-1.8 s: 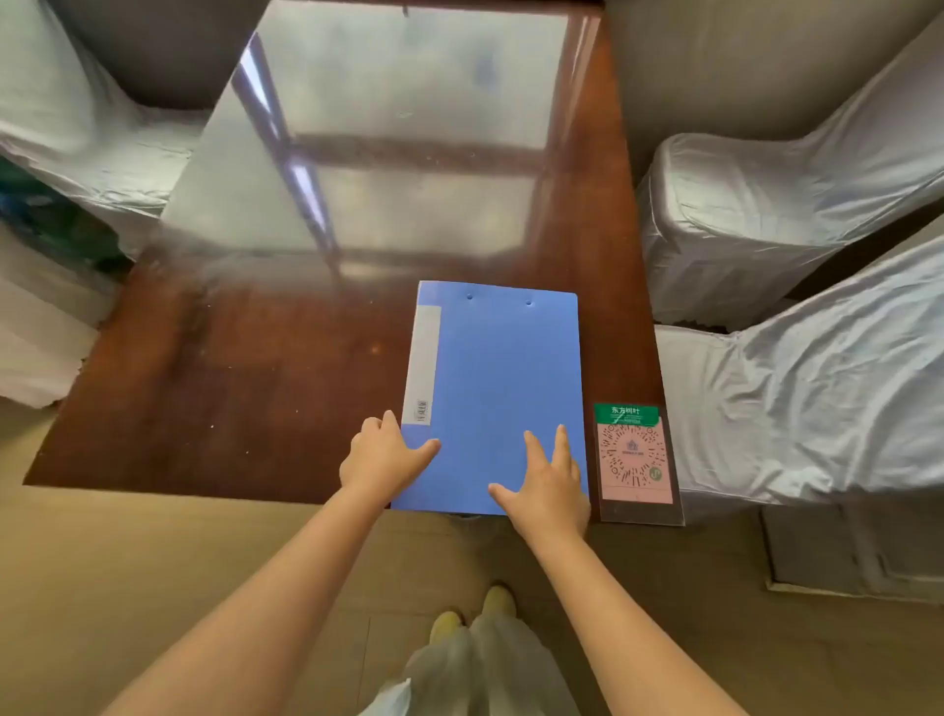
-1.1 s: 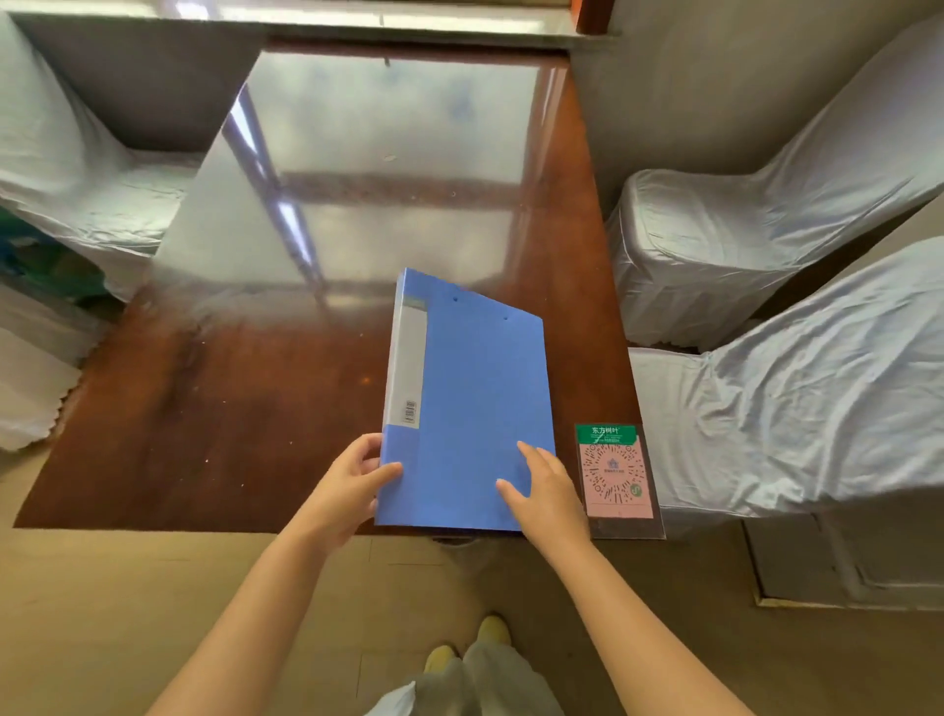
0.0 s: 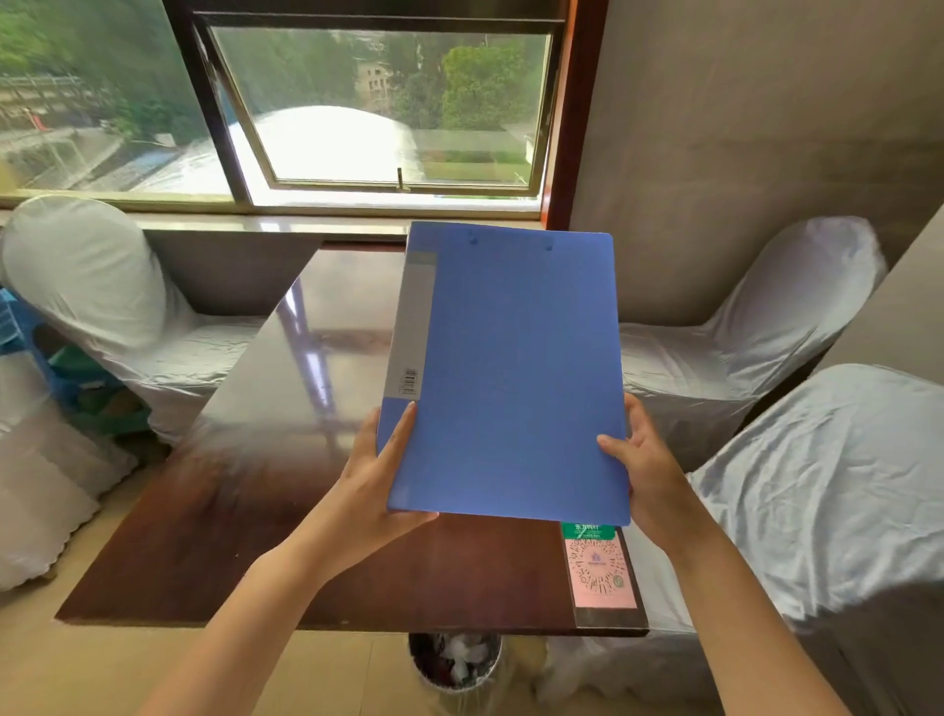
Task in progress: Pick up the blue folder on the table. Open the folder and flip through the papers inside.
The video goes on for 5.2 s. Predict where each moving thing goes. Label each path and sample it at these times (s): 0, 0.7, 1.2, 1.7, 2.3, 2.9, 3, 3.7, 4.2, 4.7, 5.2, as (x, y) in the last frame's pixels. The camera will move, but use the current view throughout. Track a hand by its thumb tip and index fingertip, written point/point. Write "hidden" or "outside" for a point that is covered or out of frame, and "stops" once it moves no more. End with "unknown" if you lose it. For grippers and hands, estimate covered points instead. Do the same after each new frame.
blue folder: (506, 372) (412, 344) (380, 361) (368, 365) (353, 364) (361, 361) (349, 363) (364, 361) (361, 359) (356, 363) (369, 356)
clipped drink menu pages: hidden (537, 368) (508, 366) (497, 366) (485, 362) (474, 361) (449, 359) (416, 353) (414, 354) (414, 355) (440, 353)
left hand: (443, 506)/(412, 394) (349, 433)/(340, 394) (366, 487)/(364, 460) (366, 499)/(359, 478) (346, 498)/(341, 471) (388, 492)/(395, 451) (383, 485)/(397, 442) (362, 490)/(353, 447) (358, 495)/(348, 460) (362, 496)/(351, 457) (387, 489)/(396, 462)
right hand: (590, 432)/(589, 391) (602, 443)/(627, 399) (602, 469)/(607, 402) (576, 439)/(601, 393) (584, 482)/(620, 403) (349, 449)/(375, 388) (319, 476)/(343, 398) (583, 452)/(587, 376) (595, 429)/(586, 418) (580, 395)/(612, 346) (374, 471)/(385, 378)

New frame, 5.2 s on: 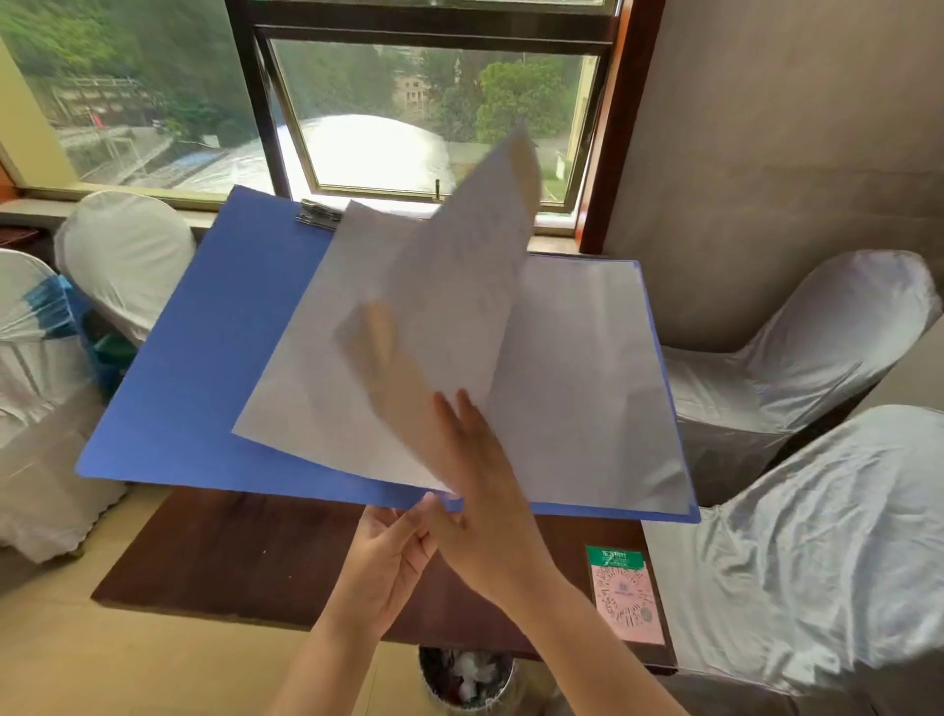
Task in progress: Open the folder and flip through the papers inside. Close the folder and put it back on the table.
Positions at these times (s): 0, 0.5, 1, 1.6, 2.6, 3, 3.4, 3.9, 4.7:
blue folder: (413, 366) (427, 381) (412, 359) (410, 356) (434, 365) (432, 364) (422, 359) (499, 371) (514, 429)
clipped drink menu pages: (490, 369) (483, 379) (466, 356) (473, 353) (499, 365) (492, 366) (473, 362) (528, 368) hidden
left hand: (427, 501)/(436, 475) (427, 510)/(419, 470) (418, 495)/(414, 469) (426, 499)/(419, 468) (439, 512)/(438, 463) (434, 519)/(424, 474) (409, 517)/(393, 470) (303, 478)/(378, 440) (408, 493)/(419, 478)
right hand: (418, 483)/(440, 392) (534, 451)/(514, 402) (669, 469)/(674, 389) (636, 451)/(666, 392) (398, 526)/(408, 456) (692, 412)/(751, 350) (690, 439)/(696, 389) (641, 443)/(646, 398) (610, 490)/(616, 439)

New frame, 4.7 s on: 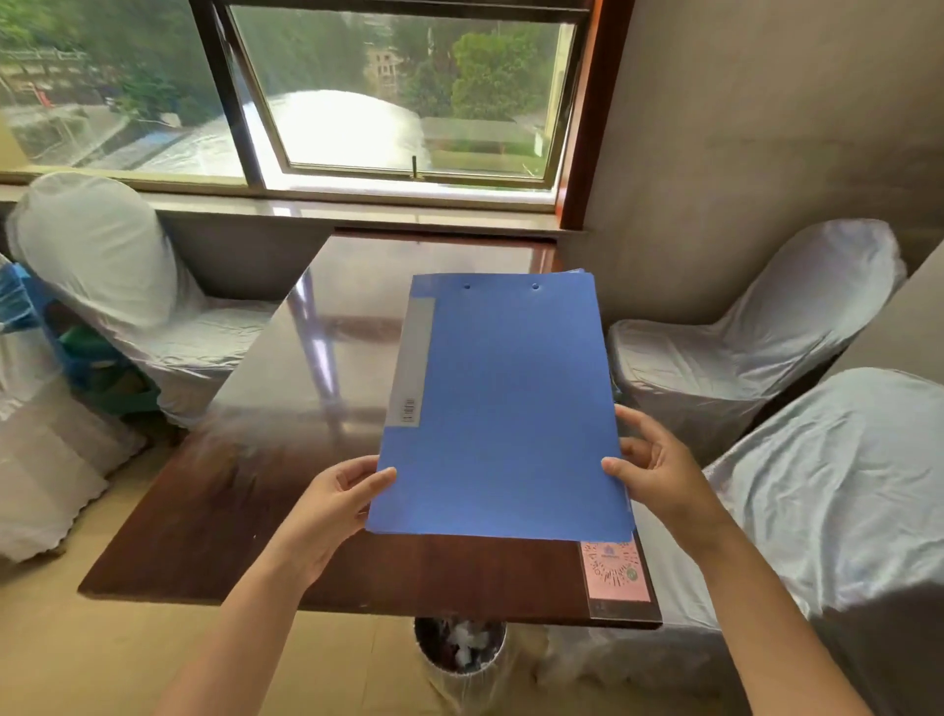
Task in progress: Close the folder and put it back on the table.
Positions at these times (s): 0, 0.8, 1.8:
blue folder: (501, 404) (495, 505) (495, 507)
left hand: (398, 470)/(408, 456) (422, 556)/(429, 549) (440, 646)/(455, 590)
right hand: (596, 459)/(601, 410) (565, 539)/(569, 525) (550, 653)/(540, 594)

